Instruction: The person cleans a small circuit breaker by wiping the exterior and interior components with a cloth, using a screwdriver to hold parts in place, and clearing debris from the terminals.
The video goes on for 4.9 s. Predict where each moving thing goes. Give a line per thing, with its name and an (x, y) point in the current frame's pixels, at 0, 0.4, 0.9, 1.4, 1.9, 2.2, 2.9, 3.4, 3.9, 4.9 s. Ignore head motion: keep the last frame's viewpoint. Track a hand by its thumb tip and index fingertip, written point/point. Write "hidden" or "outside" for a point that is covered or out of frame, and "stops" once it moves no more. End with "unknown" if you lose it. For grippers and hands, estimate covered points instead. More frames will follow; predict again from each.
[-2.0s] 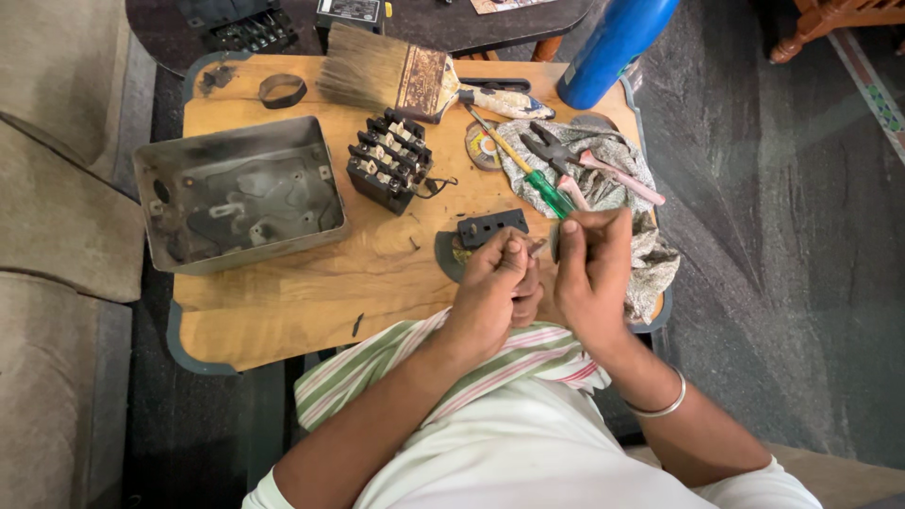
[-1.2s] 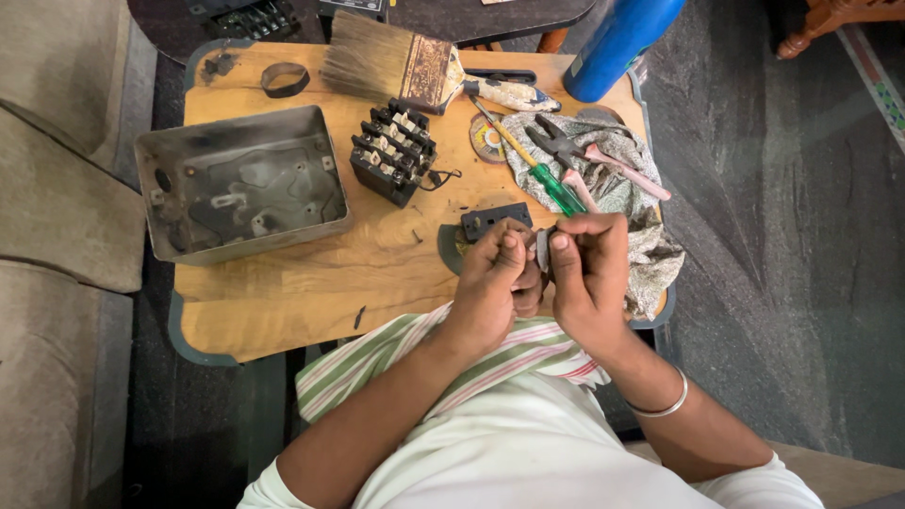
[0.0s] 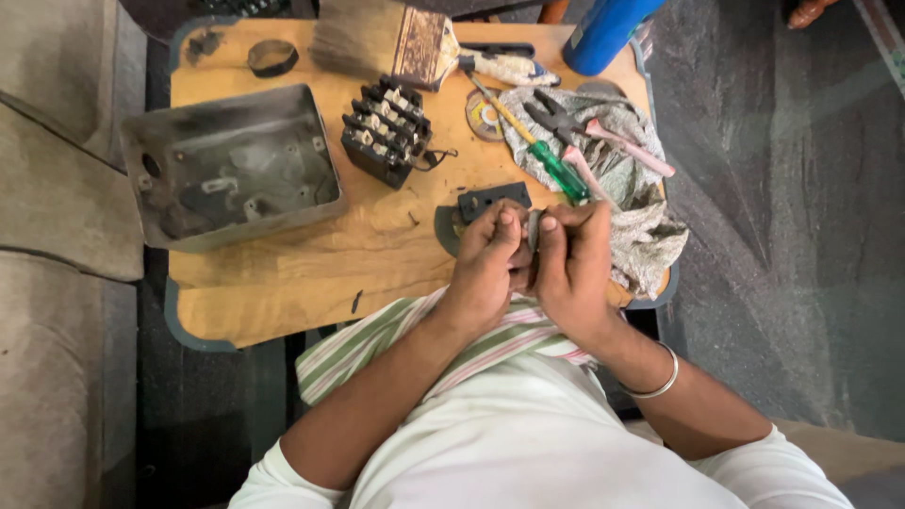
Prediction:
gray broken abrasive disc piece: (534, 230) (539, 224) (542, 225) (544, 226) (544, 223) (542, 224) (543, 221) (536, 228) (529, 240) (560, 223)
right hand: (557, 215)/(565, 221) (552, 217)/(562, 224) (559, 219)/(565, 222) (562, 218)/(569, 223) (559, 216)/(568, 221) (561, 216)/(569, 221) (562, 210)/(569, 214) (557, 217)/(561, 222) (547, 226)/(553, 227) (574, 196)/(580, 189)

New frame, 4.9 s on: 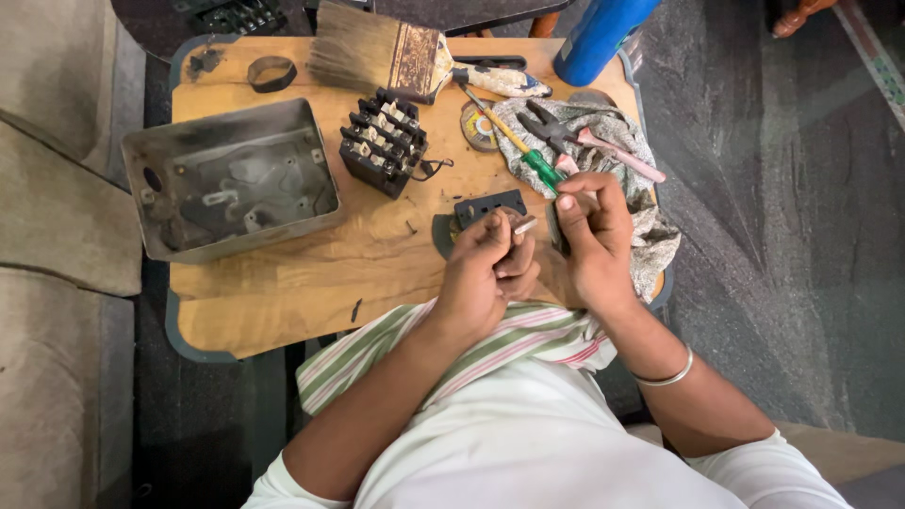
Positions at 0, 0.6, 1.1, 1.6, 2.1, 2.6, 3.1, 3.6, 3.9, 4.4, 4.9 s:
small metal contact strip: (520, 226) (543, 227) (550, 230) (543, 223) (533, 208) (531, 205) (532, 204) (532, 211) (530, 214) (535, 214) (540, 215)
gray broken abrasive disc piece: (556, 226) (561, 245) (560, 246) (574, 241) (554, 229) (553, 219) (542, 219) (541, 224) (537, 224) (533, 236) (535, 237)
left hand: (498, 216)/(512, 242) (538, 225)/(541, 223) (538, 238)/(552, 205) (532, 232)/(537, 210) (526, 219)/(530, 177) (514, 209)/(531, 206) (516, 203)/(516, 197) (515, 208)/(517, 205) (515, 211)/(519, 211) (517, 209)/(522, 213) (522, 214)/(526, 213)
right hand: (570, 199)/(575, 192) (558, 234)/(559, 227) (560, 233)/(560, 223) (586, 222)/(585, 208) (568, 209)/(578, 206) (569, 208)/(579, 199) (557, 212)/(566, 212) (555, 219)/(566, 222) (554, 220)/(564, 224) (552, 234)/(560, 232) (566, 221)/(577, 227)

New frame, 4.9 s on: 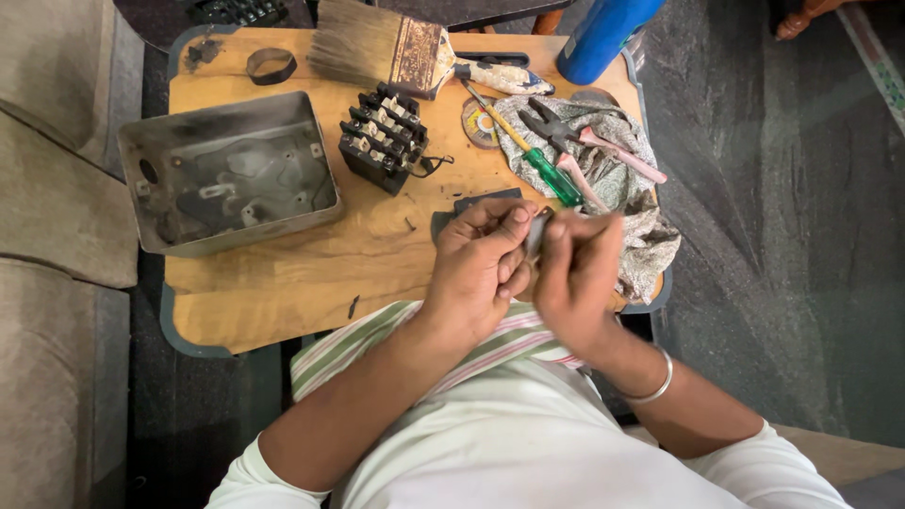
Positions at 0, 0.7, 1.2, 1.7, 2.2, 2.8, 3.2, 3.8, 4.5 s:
gray broken abrasive disc piece: (534, 236) (553, 226) (541, 230) (529, 240) (532, 242) (578, 227) (550, 231) stops
left hand: (521, 213)/(526, 212) (518, 223)/(518, 228) (528, 210)/(523, 218) (516, 215)/(515, 222) stops
right hand: (565, 220)/(577, 226) (566, 222)/(574, 224) (557, 222)/(567, 224) (554, 224)/(563, 220) (554, 227)/(563, 234) (603, 213)/(612, 194) (565, 217)/(577, 206) (568, 222)/(571, 218) (570, 215)/(572, 213)

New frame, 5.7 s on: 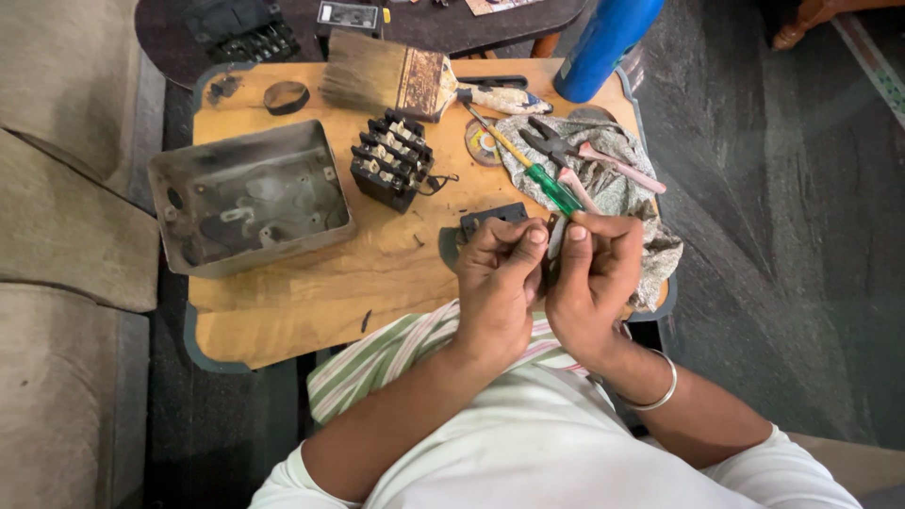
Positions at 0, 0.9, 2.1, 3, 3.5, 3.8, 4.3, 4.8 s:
small metal contact strip: (546, 235) (542, 224) (530, 209) (533, 209) (532, 209) (536, 210) stops
gray broken abrasive disc piece: (556, 239) (551, 232) (543, 205) (546, 207) (548, 202) (547, 207) (550, 209) (590, 205)
left hand: (535, 235)/(527, 242) (529, 225)/(520, 232) (515, 211)/(504, 213) (519, 214)/(505, 219) (517, 211)/(503, 216) (523, 209)/(508, 218) (520, 209)/(510, 213) (517, 213)/(517, 208)
right hand: (583, 227)/(586, 224) (579, 219)/(582, 215) (568, 194)/(571, 190) (574, 195)/(578, 193) (571, 194)/(575, 193) (571, 198)/(574, 193) (569, 197)/(569, 202) (606, 183)/(607, 160)

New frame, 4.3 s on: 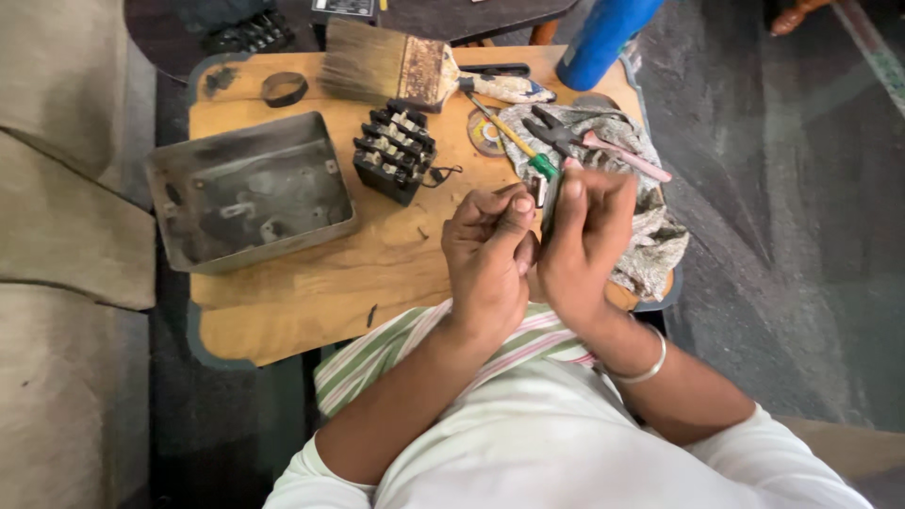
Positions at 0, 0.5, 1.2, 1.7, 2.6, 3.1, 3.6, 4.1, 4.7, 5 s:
small metal contact strip: (539, 192) (542, 199) (544, 202) (550, 212) (551, 211) (555, 217) (552, 221) (541, 218) (552, 218) (551, 219)
gray broken abrasive disc piece: (552, 204) (594, 199) (593, 192) (578, 222) (560, 224) (565, 222) (557, 235) (561, 242) (562, 232) (560, 231)
left hand: (521, 203)/(511, 208) (519, 208)/(519, 202) (522, 208)/(523, 201) (537, 221)/(526, 219) (541, 226)/(546, 207) (544, 231)/(549, 215) (541, 229)/(546, 210) (527, 228)/(533, 213) (543, 230)/(546, 211) (541, 232)/(543, 214)
right hand: (571, 191)/(571, 196) (610, 177)/(612, 153) (617, 221)/(602, 219) (593, 241)/(586, 208) (575, 203)/(571, 209) (584, 205)/(575, 212) (577, 215)/(567, 219) (577, 214)/(571, 228) (579, 206)/(569, 224) (581, 204)/(571, 222)

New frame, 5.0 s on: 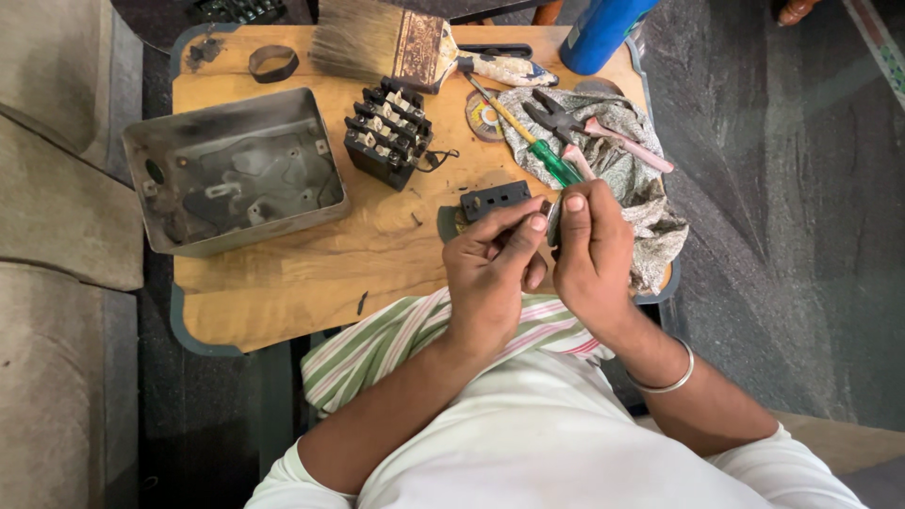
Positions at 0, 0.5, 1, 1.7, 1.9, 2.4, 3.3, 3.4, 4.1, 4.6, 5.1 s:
small metal contact strip: (547, 212) (548, 215) (549, 218) (526, 238) (529, 228) (509, 231) (537, 212) (543, 211) stops
gray broken abrasive disc piece: (556, 225) (552, 234) (554, 232) (582, 242) (572, 233) (545, 242) (552, 223) (554, 228) (555, 220) (550, 212) (553, 201)
left hand: (536, 225)/(538, 207) (537, 227)/(542, 208) (538, 228)/(543, 207) (546, 231)/(546, 204) (545, 233)/(548, 210) (529, 236)/(534, 223) (538, 225)/(536, 214) (542, 222)/(541, 213) (548, 213)/(536, 214) (544, 204)/(531, 207) (537, 218)/(540, 212)
right hand: (578, 197)/(567, 215) (572, 207)/(558, 222) (576, 202)/(566, 217) (603, 209)/(593, 228) (586, 211)/(582, 227) (552, 224)/(556, 242) (568, 201)/(565, 222) (567, 204)/(569, 231) (568, 194)/(560, 216) (568, 186)/(560, 206) (572, 179)/(566, 200)

